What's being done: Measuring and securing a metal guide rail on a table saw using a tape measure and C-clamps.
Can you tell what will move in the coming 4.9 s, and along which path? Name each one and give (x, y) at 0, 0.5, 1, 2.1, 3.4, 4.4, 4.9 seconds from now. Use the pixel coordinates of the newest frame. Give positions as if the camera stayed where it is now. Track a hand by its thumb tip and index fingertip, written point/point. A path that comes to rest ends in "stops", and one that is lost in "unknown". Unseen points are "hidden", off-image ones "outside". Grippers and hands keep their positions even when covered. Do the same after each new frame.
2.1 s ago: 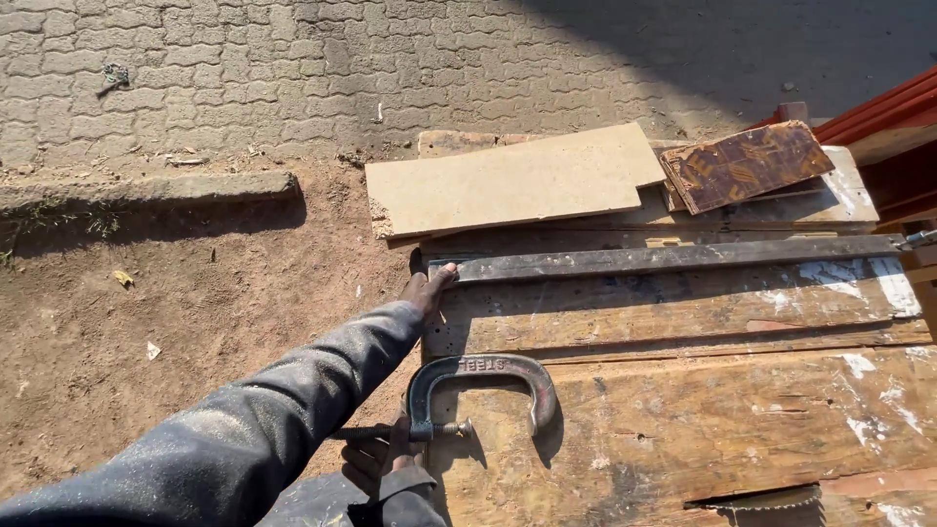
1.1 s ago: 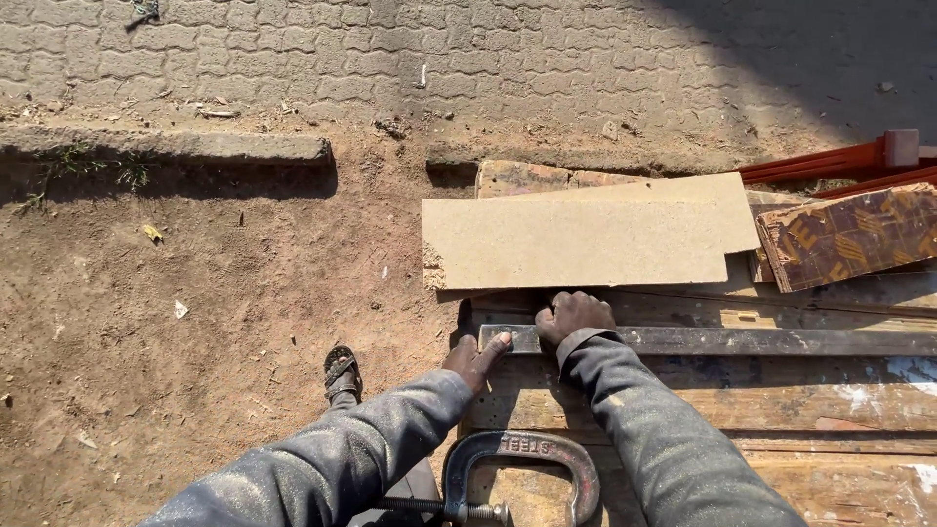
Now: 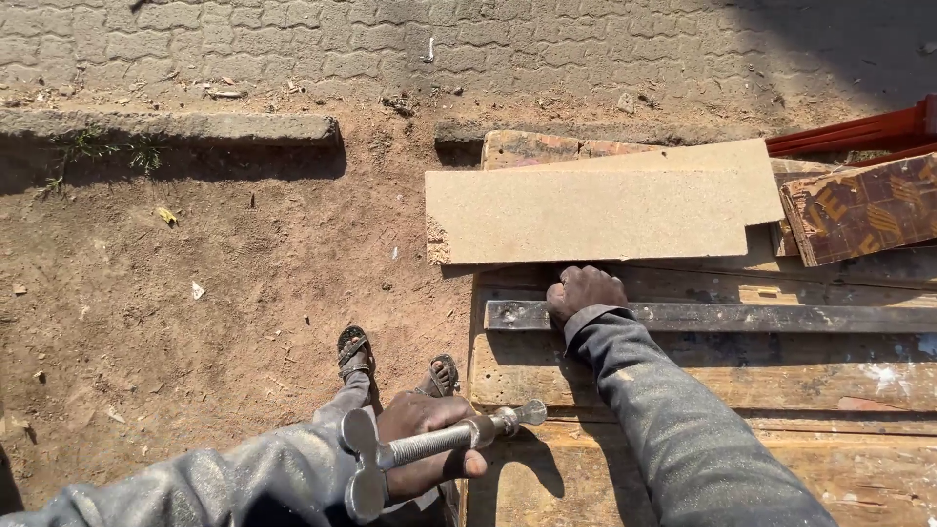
steel C-clamp: (436, 445) (413, 353) (437, 299) (497, 323) (475, 316) (514, 305) (453, 325)
left hand: (483, 467)/(463, 446) (432, 355)/(454, 334) (466, 313)/(460, 297) (516, 332)/(523, 313) (500, 325)/(502, 298) (515, 334)/(517, 310) (499, 329)/(491, 318)

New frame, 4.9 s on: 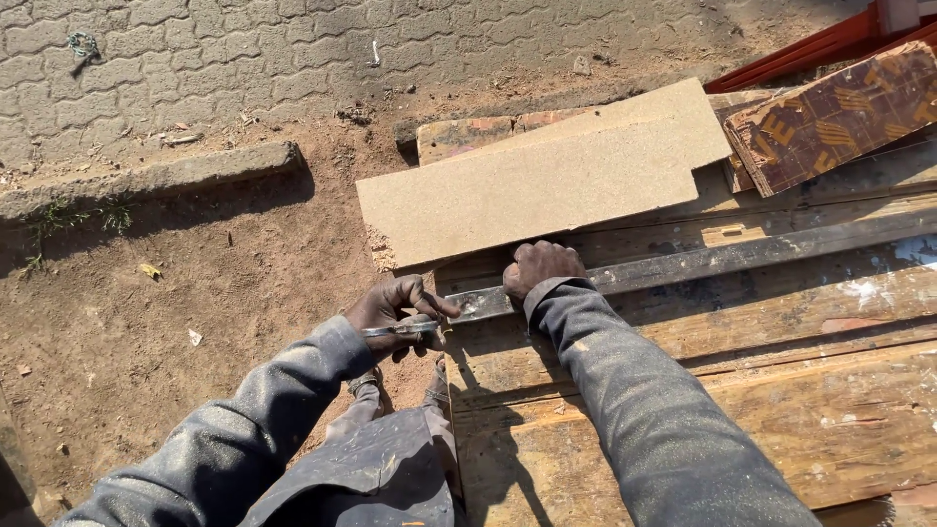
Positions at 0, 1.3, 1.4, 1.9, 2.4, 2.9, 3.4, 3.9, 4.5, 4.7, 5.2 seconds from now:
steel C-clamp: (411, 331) (399, 325) (399, 329) (404, 327) (460, 312) (450, 311) (443, 303) (449, 298) (447, 315) stops
left hand: (446, 329)/(437, 319) (434, 326)/(428, 317) (433, 324)/(426, 314) (433, 326)/(426, 317) (481, 321)/(470, 303) (471, 335)/(473, 288) (453, 327)/(448, 321) (452, 331)/(448, 318) (456, 334)/(452, 321) stops
right hand: (522, 267)/(527, 268) (520, 268)/(521, 266) (520, 268)/(522, 266) (520, 268)/(521, 266) (517, 269)/(519, 265) (519, 269)/(521, 266) (518, 269)/(520, 268) (518, 274)/(524, 273) (448, 305)/(432, 278) (450, 288)/(443, 268) (434, 312)/(435, 274)

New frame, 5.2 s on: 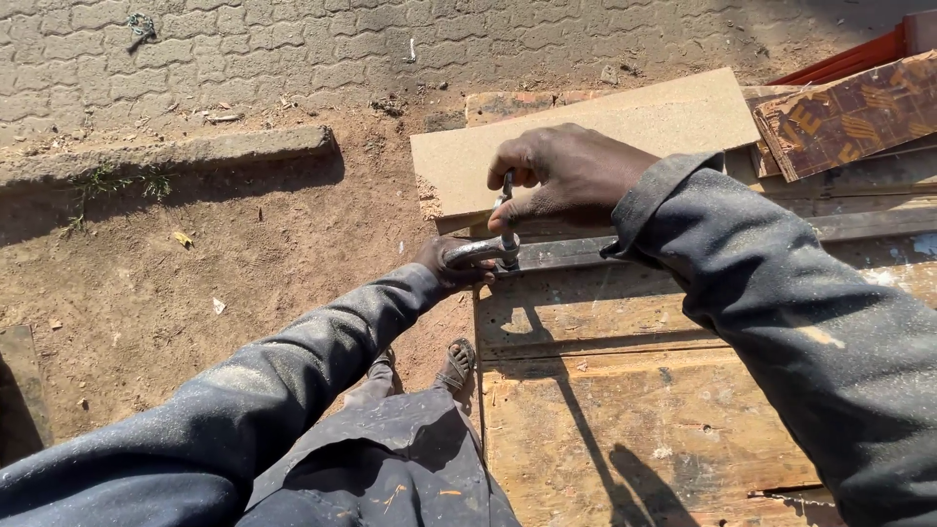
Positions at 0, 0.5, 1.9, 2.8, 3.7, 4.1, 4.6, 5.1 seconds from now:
right hand: (494, 215)/(494, 187) (485, 201)/(480, 182) (496, 209)/(486, 189) (478, 205)/(503, 195) (481, 175)/(478, 179) (478, 209)/(505, 198) (498, 222)/(488, 185) (481, 185)/(477, 185)

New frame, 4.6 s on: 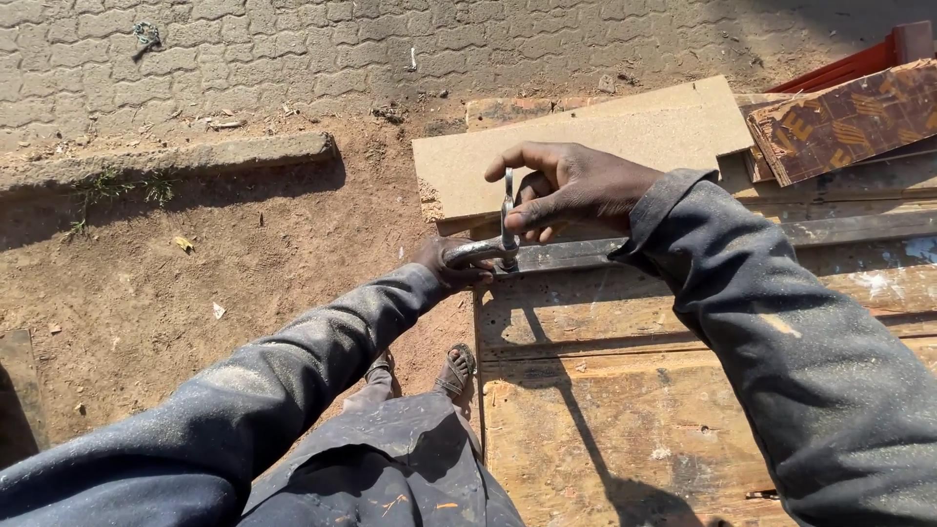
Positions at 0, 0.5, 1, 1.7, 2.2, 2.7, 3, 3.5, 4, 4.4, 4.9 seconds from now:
steel C-clamp: (490, 247) (483, 252) (492, 250) (488, 244) (481, 252) (465, 250) (476, 255) (485, 254) (481, 247) (478, 251) (466, 253)
left hand: (493, 285)/(490, 272) (498, 284)/(496, 271) (493, 280)/(491, 270) (491, 277)/(488, 267) (495, 280)/(492, 269) (485, 277)/(482, 266) (487, 274)/(484, 265) (484, 277)/(483, 267) (475, 258)/(489, 249) stops
right hand: (499, 219)/(489, 185) (483, 184)/(479, 185) (485, 211)/(511, 188) (495, 224)/(490, 176) (475, 184)/(516, 202) (479, 159)/(470, 142) (470, 208)/(470, 190) (457, 186)/(504, 212) (465, 159)/(451, 149) (469, 195)/(478, 195) (459, 198)/(502, 210)

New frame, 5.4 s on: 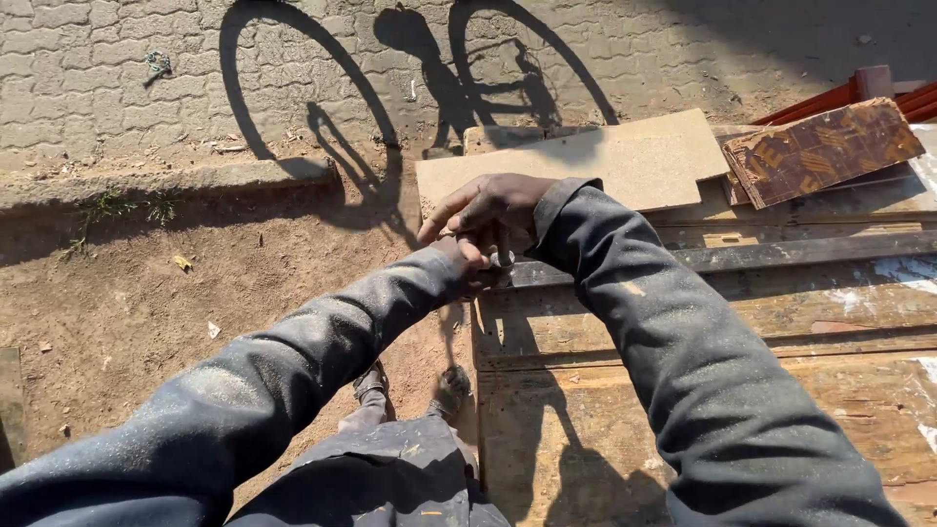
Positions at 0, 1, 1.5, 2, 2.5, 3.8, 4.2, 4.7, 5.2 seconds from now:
steel C-clamp: (495, 255) (507, 266) (511, 251) (518, 252) (492, 230) (496, 243) (495, 242) (497, 236) hidden
left hand: (509, 259)/(513, 237) (510, 286)/(493, 272) (518, 272)/(507, 254) (516, 257)/(499, 235) (514, 253)/(505, 242) (499, 271)/(494, 262) (499, 267)/(497, 259) (503, 264)/(504, 263) (509, 268)/(507, 262)
right hand: (452, 224)/(433, 236) (489, 237)/(508, 228) (490, 207)/(498, 221) (474, 241)/(455, 242) (478, 196)/(475, 180) (484, 196)/(490, 180) (489, 197)/(495, 181) (489, 198)/(496, 182) (503, 198)/(511, 184)

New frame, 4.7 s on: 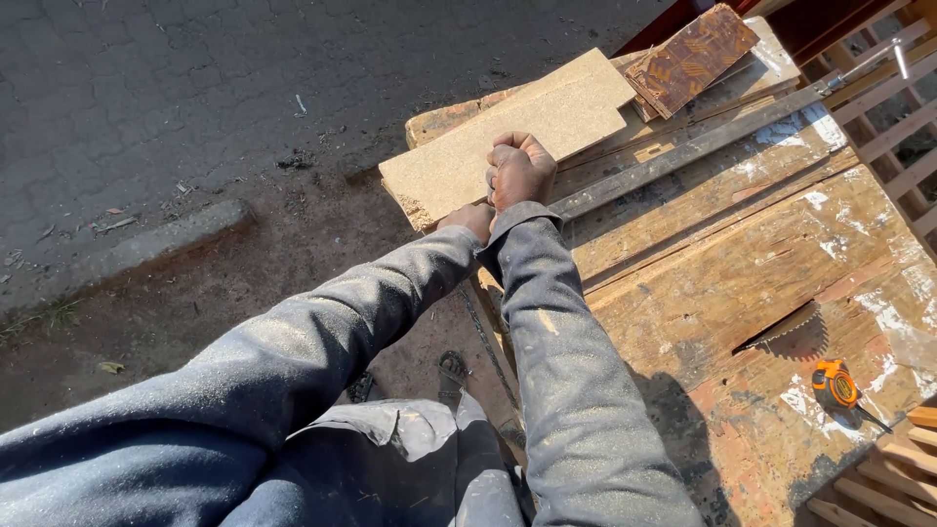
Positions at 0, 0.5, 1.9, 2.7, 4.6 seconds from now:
steel C-clamp: (490, 198) hidden (507, 235) (513, 249) (613, 308)
left hand: (494, 224)/(491, 225) (495, 228)/(488, 226) (526, 250)/(504, 245) (515, 264)/(504, 248) (754, 416)/(741, 391)
right hand: (490, 160)/(493, 145) (501, 157)/(505, 143) (571, 305)/(559, 305) (637, 455)/(651, 441) outside

